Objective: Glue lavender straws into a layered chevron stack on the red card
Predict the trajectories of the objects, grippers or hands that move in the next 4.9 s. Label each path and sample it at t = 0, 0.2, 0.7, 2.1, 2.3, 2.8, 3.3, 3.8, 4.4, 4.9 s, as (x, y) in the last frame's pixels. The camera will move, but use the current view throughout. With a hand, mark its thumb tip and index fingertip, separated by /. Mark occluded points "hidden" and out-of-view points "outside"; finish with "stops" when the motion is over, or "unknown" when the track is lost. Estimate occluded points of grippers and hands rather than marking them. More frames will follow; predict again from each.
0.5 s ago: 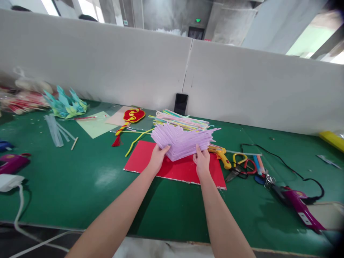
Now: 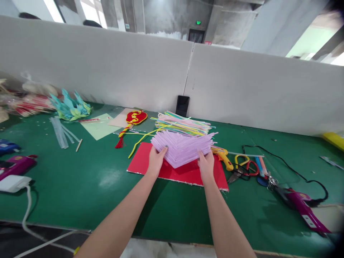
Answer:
lavender chevron straw stack: (181, 148) (180, 151) (181, 157) stops
yellow hot glue gun: (223, 156) (223, 156) (223, 156) (223, 156) (219, 152) (226, 154) (234, 156) (230, 156) stops
left hand: (168, 146)/(163, 142) (164, 148)/(156, 138) (165, 151)/(157, 139) (183, 162)/(181, 151) unknown
right hand: (199, 150)/(201, 148) (198, 153)/(201, 151) (207, 153)/(209, 156) (211, 154)/(210, 159) (223, 155)/(226, 154) (231, 159)/(232, 159) (240, 162)/(241, 162) (236, 161)/(238, 159) (204, 156)/(202, 152) (204, 159)/(202, 155)

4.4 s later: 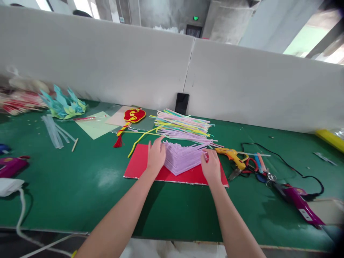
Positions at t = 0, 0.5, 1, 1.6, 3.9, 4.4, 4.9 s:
single lavender straw: hidden hidden hidden hidden (187, 112) (209, 121) (221, 147)
left hand: (162, 145)/(166, 138) (150, 142)/(153, 137) (152, 142)/(155, 138) (152, 141)/(157, 139) unknown
right hand: (205, 154)/(202, 151) (205, 157)/(203, 153) (204, 159)/(203, 154) (197, 156)/(206, 148) (190, 115)/(186, 115) (209, 121)/(207, 122) (211, 145)/(210, 146)

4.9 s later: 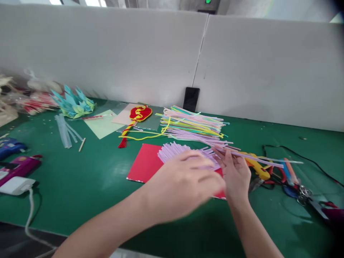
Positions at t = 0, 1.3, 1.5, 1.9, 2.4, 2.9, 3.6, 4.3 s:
lavender chevron straw stack: (180, 152) (189, 163) (189, 163) (187, 157) (188, 162) (186, 164) stops
single lavender straw: (239, 155) (212, 167) (211, 168) (212, 168) (209, 163) (193, 163) (192, 169) (188, 172)
left hand: (207, 183)/(218, 185) (171, 149)/(170, 146) (172, 147)/(171, 142) (169, 140)/(170, 135) (185, 168)/(187, 162) (182, 165)/(183, 165) (182, 167)/(184, 167) (184, 174)/(186, 175)
right hand: (227, 152)/(224, 152) (228, 159)/(224, 159) (228, 159)/(224, 160) (228, 160)/(225, 161) (220, 161)/(218, 162) (212, 161)/(212, 165) (193, 170)/(191, 169) (192, 175)/(188, 174)

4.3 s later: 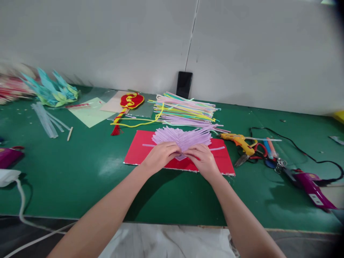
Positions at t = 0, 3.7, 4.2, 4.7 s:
single lavender straw: (183, 152) (177, 163) (182, 170) (180, 167)
right hand: (187, 154)/(183, 154) (201, 147)/(200, 146) (207, 145)/(206, 146) (206, 146)/(205, 146)

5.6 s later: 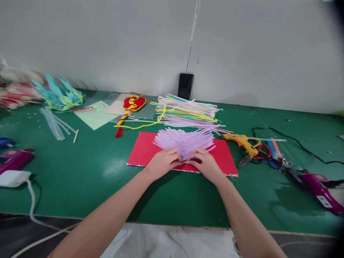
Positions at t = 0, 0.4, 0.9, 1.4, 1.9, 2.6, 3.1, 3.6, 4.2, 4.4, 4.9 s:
single lavender straw: (183, 163) (184, 161) (184, 159) (186, 159) (185, 160) (185, 159) (185, 156) (188, 157) (191, 157) (188, 160) (186, 163)
left hand: (182, 163)/(180, 164) (183, 164)/(181, 162) (182, 160)/(180, 161) (184, 161)/(181, 162) (184, 162)/(182, 163) (182, 160)/(181, 161) (183, 160)/(182, 160) (178, 152)/(178, 153) (181, 151)/(178, 152) (174, 145)/(174, 148) (160, 134)/(159, 139)
right hand: (187, 160)/(186, 162) (187, 159)/(186, 162) (211, 146)/(204, 154) (207, 142)/(198, 151) (219, 137)/(211, 148) (202, 146)/(193, 145) (195, 150)/(189, 154) (203, 146)/(198, 151) (186, 158)/(185, 161) (184, 160)/(184, 164) (184, 162)/(184, 166)

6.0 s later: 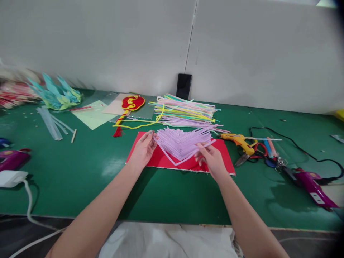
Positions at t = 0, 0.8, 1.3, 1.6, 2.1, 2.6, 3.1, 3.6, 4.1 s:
left hand: (153, 132)/(152, 132) (158, 140)/(158, 134) (182, 162)/(183, 149) (181, 159)/(183, 148) unknown
right hand: (198, 146)/(195, 147) (200, 145)/(203, 152) (200, 145)/(207, 138) (200, 146)/(203, 141) (200, 147)/(203, 148) (201, 146)/(203, 149) (184, 154)/(181, 142) (179, 157)/(178, 144) (176, 159)/(178, 145)

